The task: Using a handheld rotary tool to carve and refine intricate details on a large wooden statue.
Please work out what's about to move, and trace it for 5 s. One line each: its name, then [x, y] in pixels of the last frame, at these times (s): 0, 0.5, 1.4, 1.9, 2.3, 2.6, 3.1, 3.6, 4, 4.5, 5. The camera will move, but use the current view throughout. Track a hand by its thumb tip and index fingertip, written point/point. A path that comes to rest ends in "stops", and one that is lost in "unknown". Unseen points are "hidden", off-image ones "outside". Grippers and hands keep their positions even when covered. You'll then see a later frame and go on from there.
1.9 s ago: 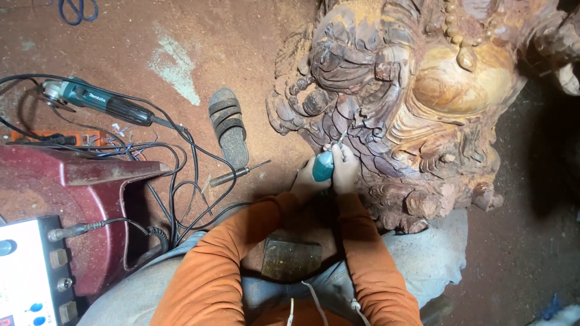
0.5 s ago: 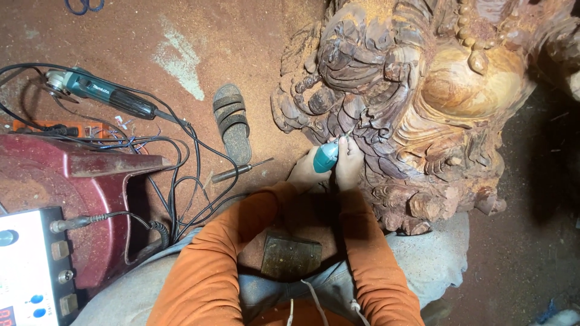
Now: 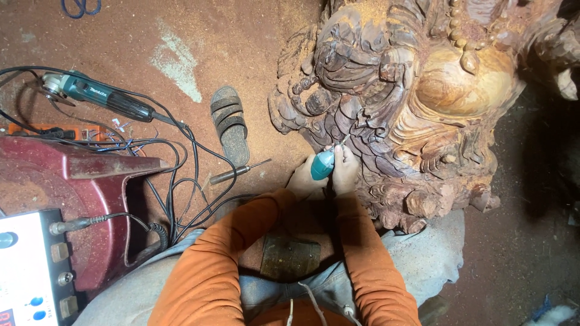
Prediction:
teal handheld rotary tool: [322, 168] [323, 164] [322, 160] [319, 158] [316, 153] [316, 148] [315, 150] [312, 148] [312, 147] [315, 153] [323, 155]
left hand: [331, 180]/[321, 160] [332, 175]/[321, 158] [332, 175]/[323, 152] [329, 171]/[318, 153] [326, 164]/[317, 145] [319, 164]/[314, 148] [322, 167]/[316, 146] [322, 164]/[313, 143] [322, 163]/[314, 142] [324, 169]/[316, 148] [334, 172]/[324, 152]
right hand: [338, 144]/[333, 142] [338, 140]/[333, 139] [339, 135]/[333, 135] [332, 130]/[325, 131] [335, 127]/[329, 129] [339, 129]/[331, 128] [335, 127]/[330, 127] [332, 124]/[327, 129] [329, 119]/[326, 129] [334, 129]/[331, 133] [342, 130]/[330, 132]

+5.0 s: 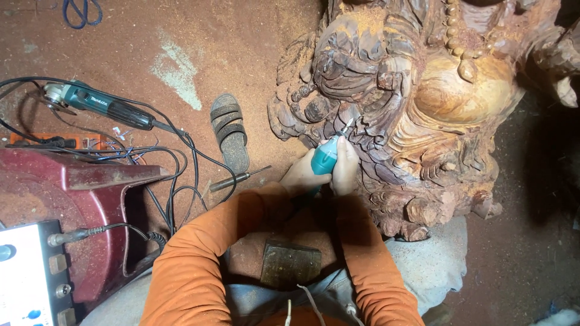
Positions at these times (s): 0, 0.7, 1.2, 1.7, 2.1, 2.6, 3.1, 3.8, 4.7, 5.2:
right hand: [341, 136]/[329, 138] [331, 127]/[322, 129] [331, 125]/[320, 131] [330, 129]/[320, 135] [341, 136]/[330, 141] [327, 138]/[325, 146] [339, 140]/[334, 148] [328, 138]/[325, 141] [328, 135]/[325, 139] [333, 143]/[330, 144]

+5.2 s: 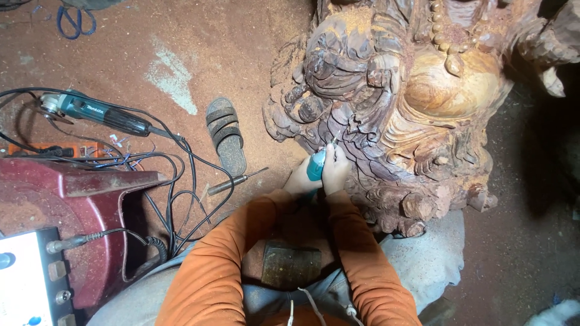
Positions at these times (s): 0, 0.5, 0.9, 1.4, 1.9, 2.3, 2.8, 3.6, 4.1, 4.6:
teal handheld rotary tool: [315, 168] [315, 170] [318, 172] [314, 172] [311, 166] [313, 166] [312, 164] [313, 166] [316, 163] [310, 157]
left hand: [330, 183]/[317, 160] [332, 181]/[319, 162] [324, 158]/[314, 156] [329, 188]/[314, 165] [326, 182]/[312, 162] [327, 176]/[314, 161] [325, 178]/[312, 159] [325, 176]/[313, 166] [331, 174]/[315, 163] [325, 168]/[313, 154]
right hand: [329, 142]/[326, 144] [327, 145]/[326, 144] [333, 150]/[329, 148] [326, 148]/[326, 146] [321, 139]/[321, 139] [324, 140]/[325, 140] [322, 138]/[323, 139] [325, 139]/[325, 140] [331, 135]/[327, 141] [322, 127]/[321, 136]

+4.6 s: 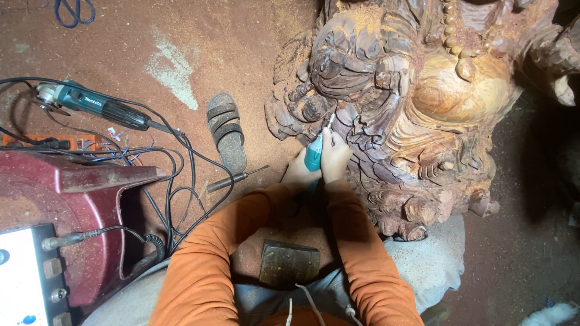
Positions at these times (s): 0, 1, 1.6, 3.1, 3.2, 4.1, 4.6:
teal handheld rotary tool: [313, 158] [309, 191] [317, 193] [342, 202] [342, 202] [339, 202] [330, 196]
left hand: [328, 170]/[316, 156] [331, 203]/[312, 176] [333, 207]/[323, 186] [352, 224]/[342, 196] [354, 224]/[344, 196] [357, 227]/[343, 198] [338, 216]/[331, 188]
right hand: [326, 129]/[324, 137] [315, 163]/[318, 163] [331, 168]/[326, 172] [371, 189]/[355, 185] [370, 188]/[354, 185] [367, 187]/[351, 186] [357, 185]/[348, 180]

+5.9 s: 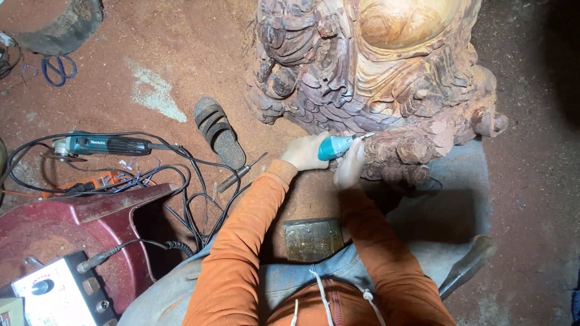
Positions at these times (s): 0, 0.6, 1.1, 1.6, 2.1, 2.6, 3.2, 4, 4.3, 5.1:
teal handheld rotary tool: [330, 149] [331, 149] [326, 151] [325, 149] [311, 153] [331, 158] [326, 156] [324, 156] [329, 157] [336, 157]
left hand: [327, 163]/[327, 144] [331, 162]/[329, 144] [323, 168]/[323, 145] [328, 170]/[320, 144] [314, 172]/[310, 146] [345, 171]/[335, 145] [342, 167]/[330, 145] [343, 168]/[327, 148] [346, 172]/[328, 153] [343, 174]/[332, 150]
right hand: [360, 138]/[358, 132] [361, 138]/[358, 131] [356, 138]/[349, 132] [356, 133]/[348, 127] [335, 136]/[331, 135] [349, 139]/[348, 138] [342, 134]/[339, 131] [339, 132]/[334, 130] [347, 133]/[341, 133] [364, 136]/[360, 133]

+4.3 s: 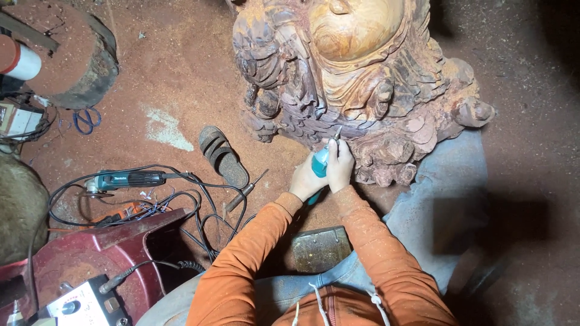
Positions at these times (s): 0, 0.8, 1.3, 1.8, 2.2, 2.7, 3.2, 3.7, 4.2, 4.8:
teal handheld rotary tool: [320, 165] [327, 163] [323, 167] [323, 165] [329, 161] [328, 162] [323, 163] [308, 184] [313, 197] [338, 176]
left hand: [338, 177]/[321, 160] [337, 179]/[324, 157] [339, 180]/[322, 162] [340, 178]/[322, 160] [340, 179]/[324, 157] [342, 180]/[324, 161] [339, 181]/[320, 163] [330, 195]/[313, 170] [333, 219]/[307, 203] [356, 198]/[336, 178]
right hand: [333, 139]/[329, 140] [349, 140]/[349, 138] [338, 141]/[334, 145] [341, 138]/[333, 143] [352, 139]/[339, 140] [348, 137]/[338, 139] [341, 137]/[330, 141] [327, 143]/[312, 155] [330, 147]/[314, 161] [331, 129]/[326, 144]

